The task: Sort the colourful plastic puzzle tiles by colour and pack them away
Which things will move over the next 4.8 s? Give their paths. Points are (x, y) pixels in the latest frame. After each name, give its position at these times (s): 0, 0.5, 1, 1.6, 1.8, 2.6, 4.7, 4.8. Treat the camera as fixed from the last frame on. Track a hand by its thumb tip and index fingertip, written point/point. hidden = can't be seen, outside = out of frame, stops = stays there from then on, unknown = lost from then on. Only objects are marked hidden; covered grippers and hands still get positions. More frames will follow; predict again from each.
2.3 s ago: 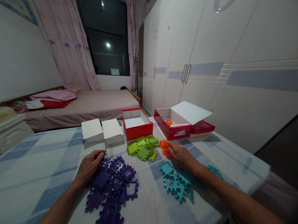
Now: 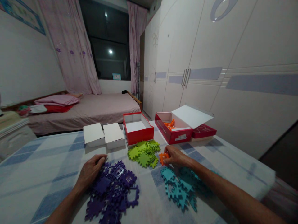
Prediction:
orange puzzle tile: (164, 159) (171, 119) hidden hidden hidden hidden hidden hidden
right hand: (166, 162)/(166, 156) (179, 117)/(179, 117) (205, 146)/(203, 145) (203, 145)/(201, 145) (203, 146)/(201, 145) (203, 146)/(201, 145) (193, 109)/(204, 107) (192, 106)/(202, 105)

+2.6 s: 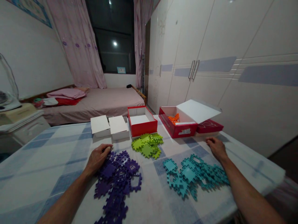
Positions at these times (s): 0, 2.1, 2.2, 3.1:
right hand: (208, 141)/(205, 140) (200, 102)/(211, 101) (198, 100)/(209, 99) (171, 122)/(173, 116)

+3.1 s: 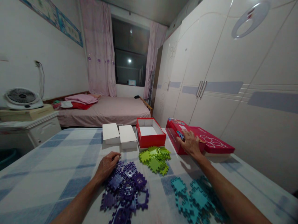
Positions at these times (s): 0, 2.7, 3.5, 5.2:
red shoebox with white interior: (151, 133) (151, 133) (154, 126) (260, 189)
right hand: (179, 137)/(182, 132) (170, 126)/(169, 124) (160, 135)/(164, 133) outside

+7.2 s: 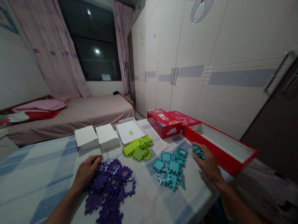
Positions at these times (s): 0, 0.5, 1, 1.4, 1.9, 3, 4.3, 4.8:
bunch of teal puzzle tiles: (198, 152) (213, 139) stops
bunch of teal puzzle tiles: (176, 166) (176, 166) (174, 164) (173, 160) (173, 154) (211, 139) (211, 139) hidden
teal puzzle tile: (159, 165) (159, 165) (159, 165) (159, 165) (159, 165) (159, 165) (159, 165) (186, 128)
small bunch of teal puzzle tiles: (164, 170) (164, 170) (164, 170) (164, 170) (164, 170) (164, 170) (167, 176) (171, 171)
right hand: (194, 150)/(192, 143) (192, 143)/(194, 130) (172, 170)/(170, 154) (174, 165)/(171, 153) (174, 158)/(170, 145) (209, 128)/(214, 132) (160, 171)/(160, 165) (192, 130)/(188, 131)

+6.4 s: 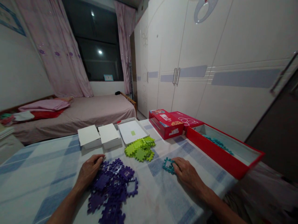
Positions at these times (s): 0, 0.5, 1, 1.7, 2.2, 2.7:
small bunch of teal puzzle tiles: (170, 166) (173, 169) (183, 156) (217, 141) (217, 141) hidden
right hand: (174, 164)/(170, 165) (175, 169)/(174, 168) (185, 157)/(183, 152) (178, 146)/(176, 145) (166, 143)/(163, 142) (124, 147)/(127, 144)

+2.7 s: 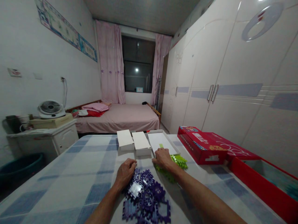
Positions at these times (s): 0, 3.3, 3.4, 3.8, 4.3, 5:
white shoebox lid with patterned top: (161, 143) hidden (292, 185) (287, 188) stops

